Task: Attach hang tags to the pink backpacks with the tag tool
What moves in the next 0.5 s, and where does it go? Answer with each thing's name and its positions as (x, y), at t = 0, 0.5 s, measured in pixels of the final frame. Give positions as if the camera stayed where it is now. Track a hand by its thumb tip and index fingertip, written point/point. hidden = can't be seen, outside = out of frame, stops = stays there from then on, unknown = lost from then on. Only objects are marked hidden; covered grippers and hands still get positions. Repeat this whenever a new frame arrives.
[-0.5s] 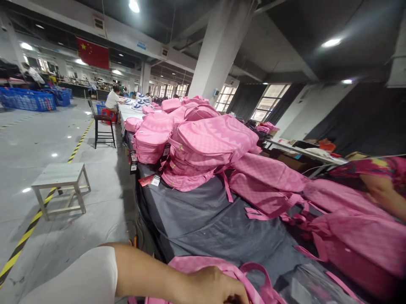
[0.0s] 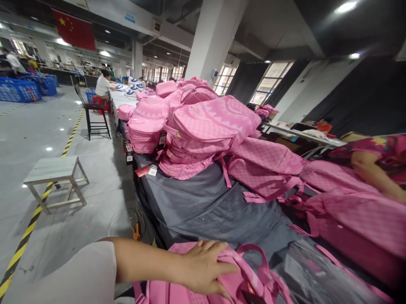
pink backpack: (209, 279) outside
left hand: outside/(239, 272) (226, 301)/(220, 287)

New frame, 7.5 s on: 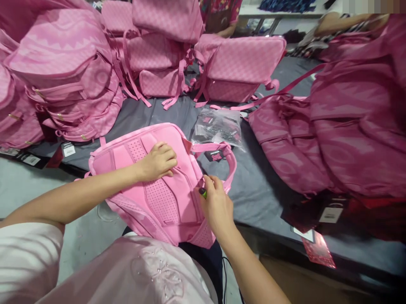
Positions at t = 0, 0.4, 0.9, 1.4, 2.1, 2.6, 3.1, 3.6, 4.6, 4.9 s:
pink backpack: (155, 186) (160, 189) (164, 193) (162, 192) (158, 195) (149, 174) (148, 171) (147, 169) (160, 169) (161, 174)
green pen-shaped tool: (203, 193) (192, 174) (193, 178) (174, 150) (211, 189) (219, 185) (211, 179) (209, 176) (289, 291) outside
left hand: (175, 175)/(171, 166) (179, 174)/(177, 168) (175, 165)/(177, 148) (156, 143)/(148, 129) (178, 174)/(175, 165) (186, 180)/(180, 173) (185, 175)/(181, 173) (186, 176)/(181, 173) (184, 178)/(175, 172) (190, 181)/(178, 174)
right hand: (201, 188)/(200, 179) (193, 174)/(177, 171) (194, 169)/(188, 171) (170, 139)/(171, 140) (198, 178)/(205, 174) (204, 176)/(204, 177) (194, 173)/(197, 173) (196, 169)/(196, 173) (279, 274)/(282, 272) (229, 295)/(230, 288)

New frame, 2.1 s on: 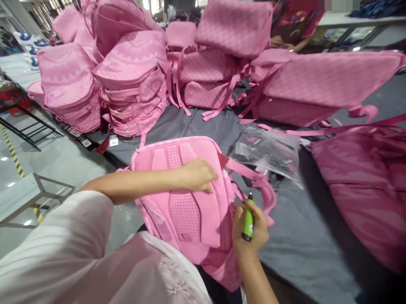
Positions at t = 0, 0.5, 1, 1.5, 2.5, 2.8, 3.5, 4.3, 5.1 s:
pink backpack: (184, 205) (180, 181) (178, 178) (178, 176) (193, 180) (194, 185) (182, 180) (171, 176) (172, 183)
green pen-shaped tool: (248, 220) (264, 220) (252, 209) (251, 205) outside outside (276, 270) (243, 206) (252, 229)
left hand: (211, 191)/(208, 180) (218, 200)/(212, 190) (219, 194)/(214, 190) (219, 195)/(214, 190) (217, 196)/(207, 187) (225, 202)/(210, 191) unknown
right hand: (234, 203)/(243, 200) (245, 203)/(243, 204) (232, 196)/(234, 196) (234, 191)/(232, 196) outside outside (246, 237)/(252, 223) (225, 193)/(227, 195) (231, 214)/(241, 202)

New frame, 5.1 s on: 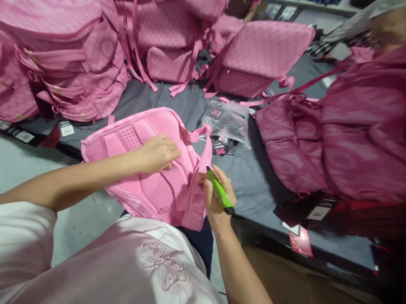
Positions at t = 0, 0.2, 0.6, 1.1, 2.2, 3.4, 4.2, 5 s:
pink backpack: (147, 167) (150, 173) (181, 212) (188, 194) (186, 196) (187, 190) (187, 188) (190, 187)
green pen-shaped tool: (219, 190) (234, 230) (219, 209) (177, 249) (200, 191) (202, 180) (204, 181) (196, 181)
left hand: (172, 166)/(168, 162) (186, 184)/(178, 177) (189, 186)/(189, 186) (180, 161)/(187, 139) (183, 167)/(208, 145) (194, 170)/(206, 142) (187, 164)/(207, 145) (180, 165)/(204, 142)
right hand: (203, 182)/(210, 170) (213, 206)/(228, 197) (215, 191)/(212, 184) (174, 212)/(168, 209) (193, 186)/(188, 179) (193, 178)/(191, 175) (195, 180)/(192, 174) (187, 177)/(187, 174)

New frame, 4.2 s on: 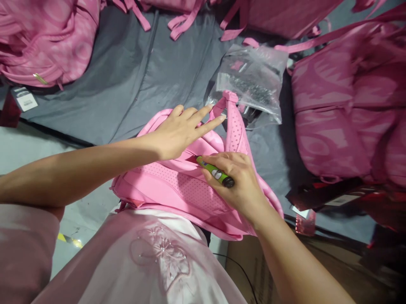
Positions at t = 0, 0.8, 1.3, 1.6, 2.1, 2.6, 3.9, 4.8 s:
pink backpack: (190, 177) (196, 178) (196, 185) (198, 185) (197, 186) (198, 183) (190, 182) (186, 184)
green pen-shaped tool: (214, 171) (205, 173) (189, 167) (191, 169) (183, 178) (178, 169) (193, 172) (197, 164)
black and pink tag card: hidden hidden hidden hidden (239, 122) (239, 122) (239, 122) (204, 143)
left hand: (192, 147)/(225, 117) (182, 147)/(221, 113) (166, 146)/(201, 112) (160, 141)/(199, 116) (152, 139)/(193, 109) (151, 139)/(188, 98) (149, 137)/(185, 105) (147, 134)/(181, 110)
right hand: (202, 170)/(199, 161) (192, 167)/(192, 162) (178, 164)/(177, 156) (179, 166)/(178, 157) (173, 173)/(170, 166) (168, 163)/(169, 156) (183, 166)/(181, 164) unknown

